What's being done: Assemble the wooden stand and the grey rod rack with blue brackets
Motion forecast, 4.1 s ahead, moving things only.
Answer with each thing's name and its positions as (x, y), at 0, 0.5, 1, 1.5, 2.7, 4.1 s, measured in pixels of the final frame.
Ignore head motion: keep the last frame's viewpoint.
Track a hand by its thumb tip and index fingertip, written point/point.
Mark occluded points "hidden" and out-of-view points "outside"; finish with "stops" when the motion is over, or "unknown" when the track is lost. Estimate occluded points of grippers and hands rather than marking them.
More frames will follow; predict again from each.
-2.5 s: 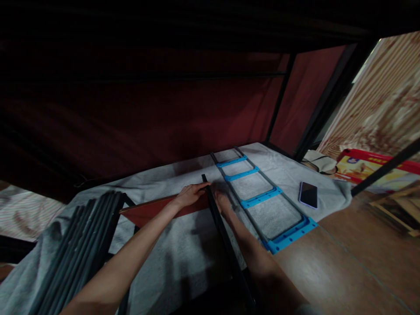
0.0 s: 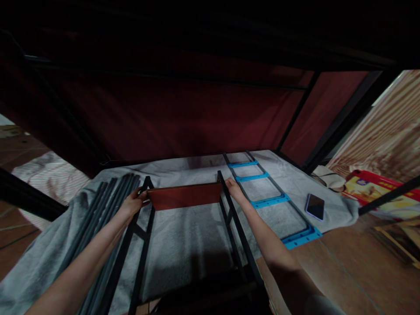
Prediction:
two-tier wooden stand with black metal frame: (187, 238) (186, 239) (187, 241) (187, 241) (184, 181) (178, 202)
left hand: (147, 194)/(147, 188) (148, 193)/(149, 190) (138, 204)/(142, 201) (139, 221)/(138, 212) (131, 211)/(107, 196) (91, 219)/(91, 209)
right hand: (226, 181)/(227, 186) (226, 181)/(227, 186) (230, 188)/(228, 194) (225, 195)/(228, 200) (240, 181)/(242, 175) (244, 197)/(243, 181)

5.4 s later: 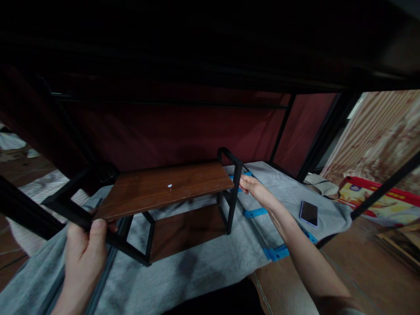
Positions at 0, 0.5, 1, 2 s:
right hand: (237, 178)/(239, 188) (241, 181)/(242, 188) (241, 180)/(241, 187) (243, 186)/(245, 190)

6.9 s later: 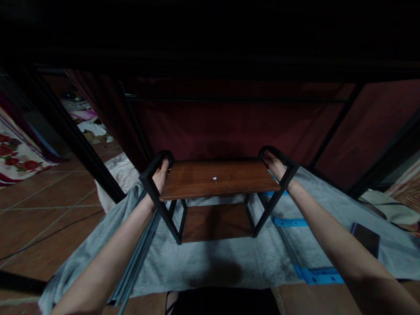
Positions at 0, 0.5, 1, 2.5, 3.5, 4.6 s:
right hand: (262, 155)/(265, 161) (260, 156)/(264, 161) (258, 153)/(262, 160) (264, 172)/(263, 176) (270, 253)/(269, 257) (295, 205)/(293, 204)

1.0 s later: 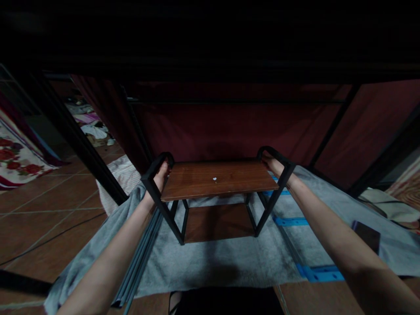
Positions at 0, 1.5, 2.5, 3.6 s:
left hand: (168, 162)/(168, 166) (171, 187)/(166, 180) (172, 250)/(170, 256) (143, 217)/(146, 217)
right hand: (258, 153)/(262, 160) (264, 171)/(263, 176) (272, 251)/(271, 255) (295, 203)/(293, 202)

